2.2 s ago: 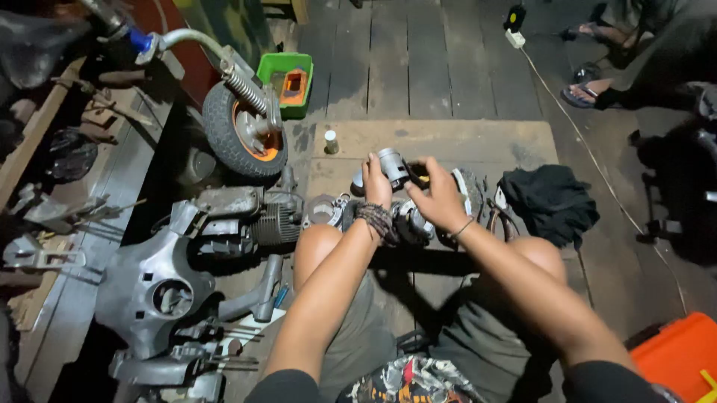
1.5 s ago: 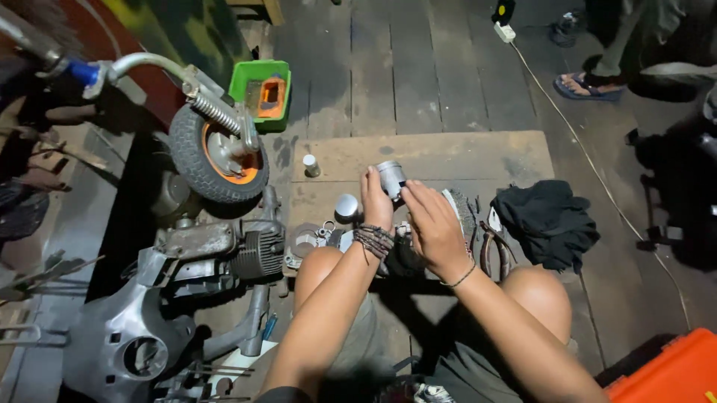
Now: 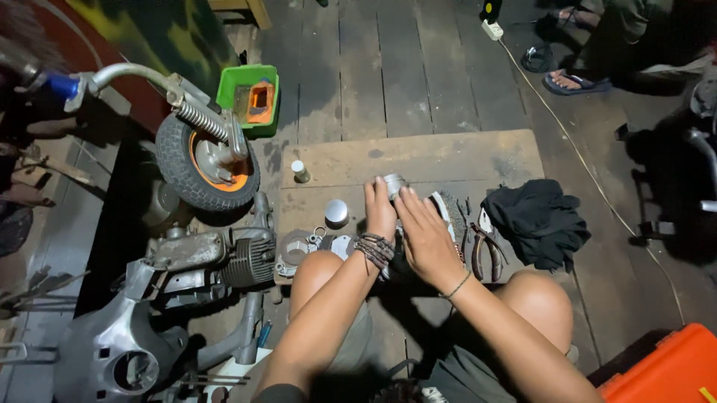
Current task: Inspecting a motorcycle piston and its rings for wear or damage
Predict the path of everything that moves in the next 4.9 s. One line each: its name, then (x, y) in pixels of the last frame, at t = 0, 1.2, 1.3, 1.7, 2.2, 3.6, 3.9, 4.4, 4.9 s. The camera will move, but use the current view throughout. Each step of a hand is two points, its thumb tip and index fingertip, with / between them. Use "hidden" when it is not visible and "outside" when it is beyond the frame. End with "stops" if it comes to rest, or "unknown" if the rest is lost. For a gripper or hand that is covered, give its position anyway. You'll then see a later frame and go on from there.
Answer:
left hand: (378, 178)/(384, 181) (381, 176)/(375, 178) (376, 179)/(379, 176) (379, 175)/(370, 178) (373, 177)/(373, 175) (382, 183)/(388, 181) (384, 180)/(375, 182) (385, 181)/(376, 179) (378, 169)/(377, 165)
right hand: (407, 230)/(394, 200) (403, 223)/(394, 196) (404, 225)/(392, 200) (402, 228)/(390, 202) (402, 229)/(390, 204) (405, 225)/(394, 198) (407, 223)/(394, 196) (407, 221)/(394, 194) (428, 211)/(420, 185)

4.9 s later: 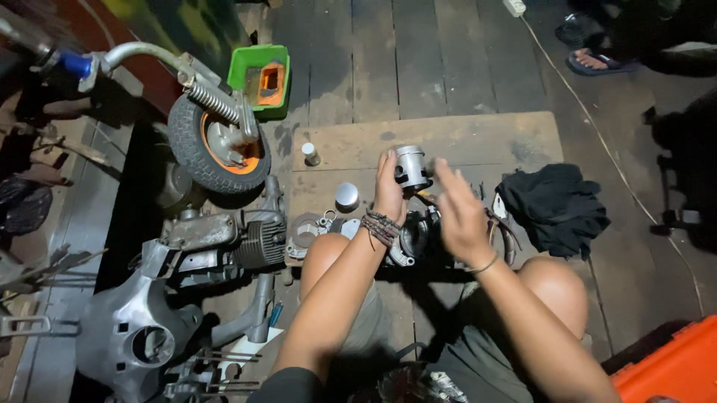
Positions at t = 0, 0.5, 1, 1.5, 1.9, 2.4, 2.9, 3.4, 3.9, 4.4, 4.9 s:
silver motorcycle piston: (411, 168) (406, 172) (406, 173) (399, 169) (399, 169) (400, 169) (402, 175) (396, 169) (398, 171) (402, 176) (398, 169)
left hand: (390, 150)/(389, 145) (384, 160)/(394, 157) (390, 161)/(402, 160) (377, 159)/(383, 156) (380, 161)/(388, 160) (379, 159)/(386, 157) (385, 163)/(390, 164) (376, 159)/(381, 157) (379, 162)/(387, 161) (383, 167)/(392, 166) (378, 160)/(387, 158)
right hand: (441, 192)/(434, 165) (412, 207)/(410, 177) (414, 207)/(413, 172) (412, 220)/(403, 184) (412, 213)/(404, 177) (414, 217)/(405, 182) (414, 210)/(406, 174) (415, 215)/(403, 179) (413, 215)/(405, 180) (416, 208)/(408, 173) (417, 213)/(404, 177)

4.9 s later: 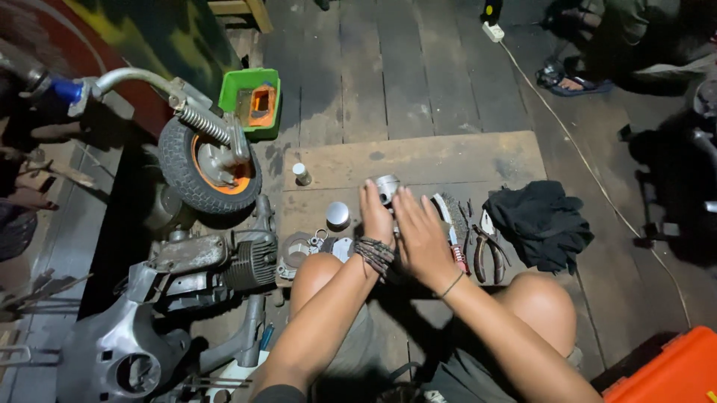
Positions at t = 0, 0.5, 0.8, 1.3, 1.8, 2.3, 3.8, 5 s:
left hand: (367, 181)/(376, 178) (371, 177)/(373, 176) (363, 156)/(367, 156) (375, 181)/(382, 177) (372, 188)/(380, 183) (360, 169)/(362, 168) (363, 182)/(372, 180) (368, 181)/(371, 178)
right hand: (406, 232)/(393, 198) (411, 233)/(396, 204) (428, 218)/(418, 192) (404, 223)/(391, 197) (403, 222)/(391, 196) (423, 223)/(412, 196) (410, 227)/(392, 200) (411, 226)/(394, 197)

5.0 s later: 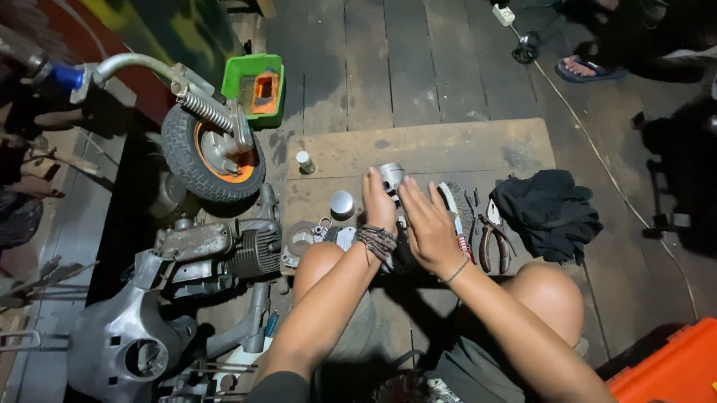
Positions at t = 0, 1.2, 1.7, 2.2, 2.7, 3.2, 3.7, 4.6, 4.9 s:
silver motorcycle piston: (392, 179) (395, 180) (393, 183) (387, 177) (396, 183) (396, 187) (393, 186) (380, 171) (396, 174)
left hand: (372, 169)/(375, 167) (378, 166)/(383, 161) (379, 172)/(384, 169) (366, 168)/(372, 164) (377, 171)/(384, 167) (380, 177)/(392, 177) (373, 172)/(377, 169) (360, 155)/(375, 150) (374, 155)/(382, 152)
right hand: (416, 216)/(399, 186) (406, 210)/(398, 183) (410, 214)/(397, 185) (410, 220)/(394, 190) (416, 217)/(400, 185) (416, 213)/(400, 183) (413, 215)/(398, 183) (442, 219)/(420, 191) (436, 207)/(421, 176)

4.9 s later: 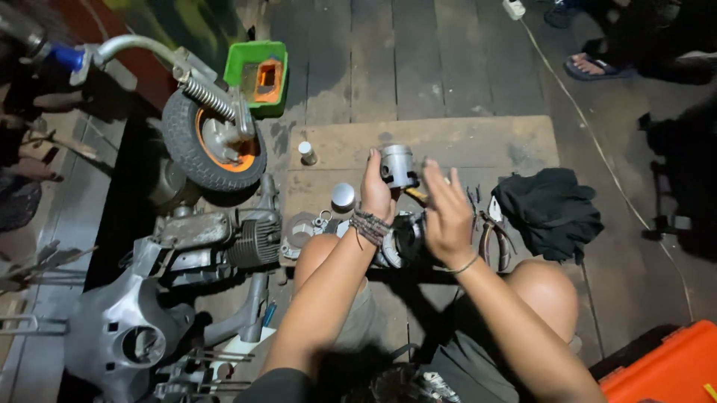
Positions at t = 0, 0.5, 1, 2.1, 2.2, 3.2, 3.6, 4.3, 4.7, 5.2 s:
silver motorcycle piston: (399, 167) (391, 173) (399, 178) (393, 191) (390, 191) (395, 155) (406, 170) (403, 169) (406, 172) (406, 175)
left hand: (378, 147)/(386, 144) (372, 153)/(372, 151) (384, 167)/(393, 166) (374, 175)/(381, 171) (366, 178)/(375, 173) (372, 135)/(382, 132) (393, 154)/(397, 158) (381, 155)/(391, 149) (386, 153)/(383, 150) (387, 162)/(396, 158)
right hand: (439, 201)/(425, 169) (419, 215)/(400, 184) (409, 204)/(394, 180) (421, 228)/(397, 200) (418, 237)/(394, 214) (465, 206)/(446, 178) (432, 195)/(416, 169) (414, 211)/(415, 170) stops

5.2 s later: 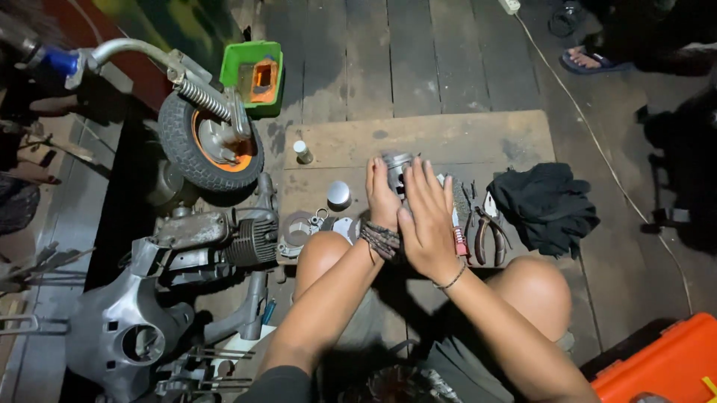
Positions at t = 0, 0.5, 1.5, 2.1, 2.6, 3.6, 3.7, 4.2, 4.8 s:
left hand: (379, 161)/(388, 156) (380, 160)/(390, 163) (369, 158)/(380, 165) (371, 160)/(381, 165) (374, 161)/(382, 167) (371, 159)/(380, 168) (377, 165)/(385, 176) (368, 157)/(378, 166) (369, 159)/(379, 167)
right hand: (400, 207)/(407, 168) (404, 206)/(409, 166) (401, 217)/(402, 180) (402, 215)/(401, 179) (401, 211)/(403, 174) (395, 219)/(397, 179) (395, 210)/(398, 171) stops

